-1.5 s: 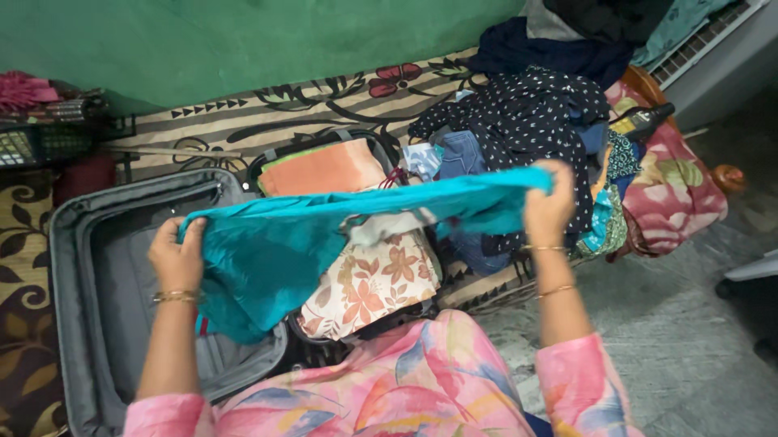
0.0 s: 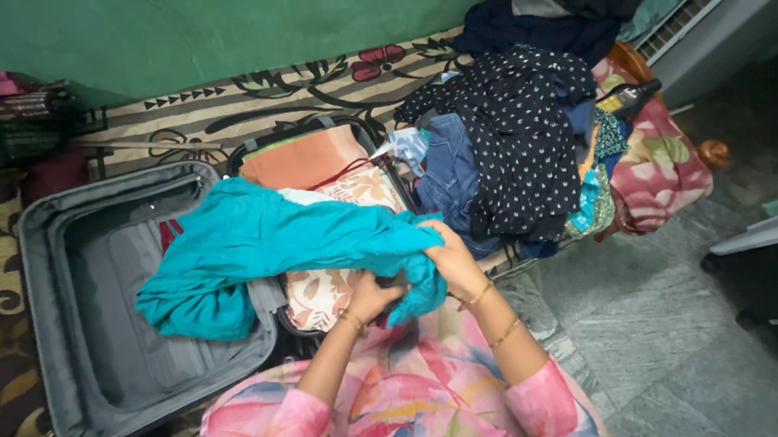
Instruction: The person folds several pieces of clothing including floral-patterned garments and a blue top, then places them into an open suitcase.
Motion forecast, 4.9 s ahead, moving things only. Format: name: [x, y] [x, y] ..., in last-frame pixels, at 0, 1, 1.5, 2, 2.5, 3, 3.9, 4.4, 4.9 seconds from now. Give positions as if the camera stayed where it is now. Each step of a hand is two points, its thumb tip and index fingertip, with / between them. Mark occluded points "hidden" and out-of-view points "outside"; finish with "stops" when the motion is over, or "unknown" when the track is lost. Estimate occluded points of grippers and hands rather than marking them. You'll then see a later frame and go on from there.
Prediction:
turquoise top with red trim: [298, 243] [301, 244] [302, 245] [320, 241] [306, 248] [306, 237] [290, 247] stops
left hand: [402, 282]/[388, 257] [379, 316]/[395, 329] [382, 327]/[401, 319] [405, 321]/[424, 323] [413, 321]/[428, 325] [368, 309]/[382, 302] [384, 336]/[396, 330] [380, 337]/[388, 332] [368, 346]/[369, 328]
right hand: [419, 242]/[415, 231] [423, 374]/[428, 375] [408, 258]/[390, 270] [460, 213]/[460, 198] [439, 264]/[437, 256] [434, 180]/[448, 153] [438, 272]/[460, 262] [405, 336]/[408, 328] [402, 311]/[402, 308]

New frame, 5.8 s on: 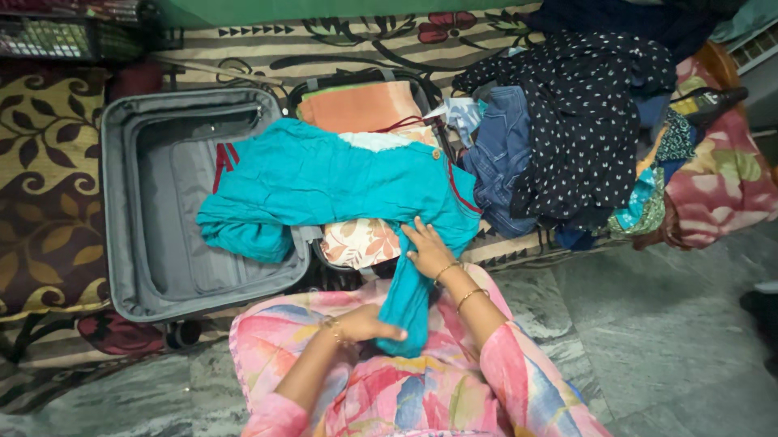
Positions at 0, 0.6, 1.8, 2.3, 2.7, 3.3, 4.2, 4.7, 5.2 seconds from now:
turquoise top with red trim: [340, 182] [341, 184] [343, 184] [352, 182] [345, 179] [343, 178] [342, 172] [340, 176] [341, 165]
left hand: [402, 336]/[402, 328] [356, 347]/[346, 357] [327, 165]/[330, 157] [368, 160]/[358, 143] [339, 136]/[341, 122] [331, 156]/[323, 146] [346, 80]/[336, 69] [331, 219]/[320, 172] [329, 202]/[320, 164]
right hand: [409, 254]/[403, 224] [412, 255]/[408, 226] [428, 235]/[432, 226] [431, 235]/[433, 228] [432, 235]/[434, 231] [427, 238]/[431, 231] [393, 232]/[418, 196] [443, 199]/[428, 209] [454, 134]/[445, 113]

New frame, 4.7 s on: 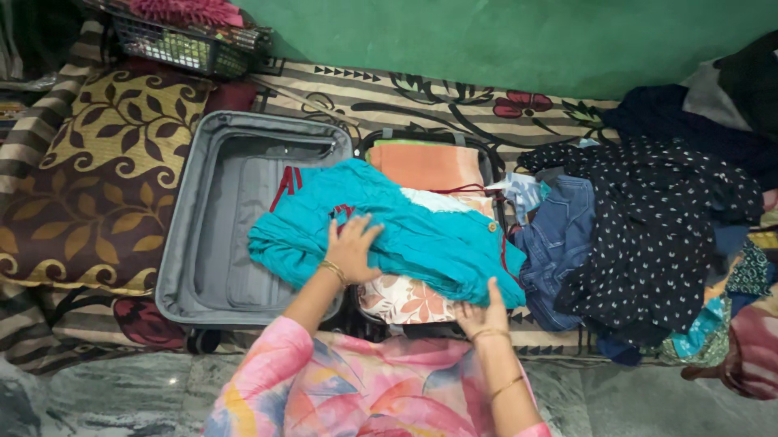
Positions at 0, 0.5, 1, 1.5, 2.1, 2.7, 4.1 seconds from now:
turquoise top with red trim: [395, 233] [403, 228] [524, 275] [529, 290] [389, 256] [389, 264] [438, 251]
left hand: [378, 274]/[379, 226] [380, 258]/[382, 220] [550, 342]/[547, 294] [539, 357]/[546, 313] [324, 245]/[345, 250] [350, 268]/[302, 248] [428, 277]/[426, 263]
right hand: [492, 281]/[473, 285] [526, 229]/[519, 205] outside [774, 294]/outside [413, 269]/[427, 241] [486, 299]/[492, 300] [504, 259]/[529, 232]

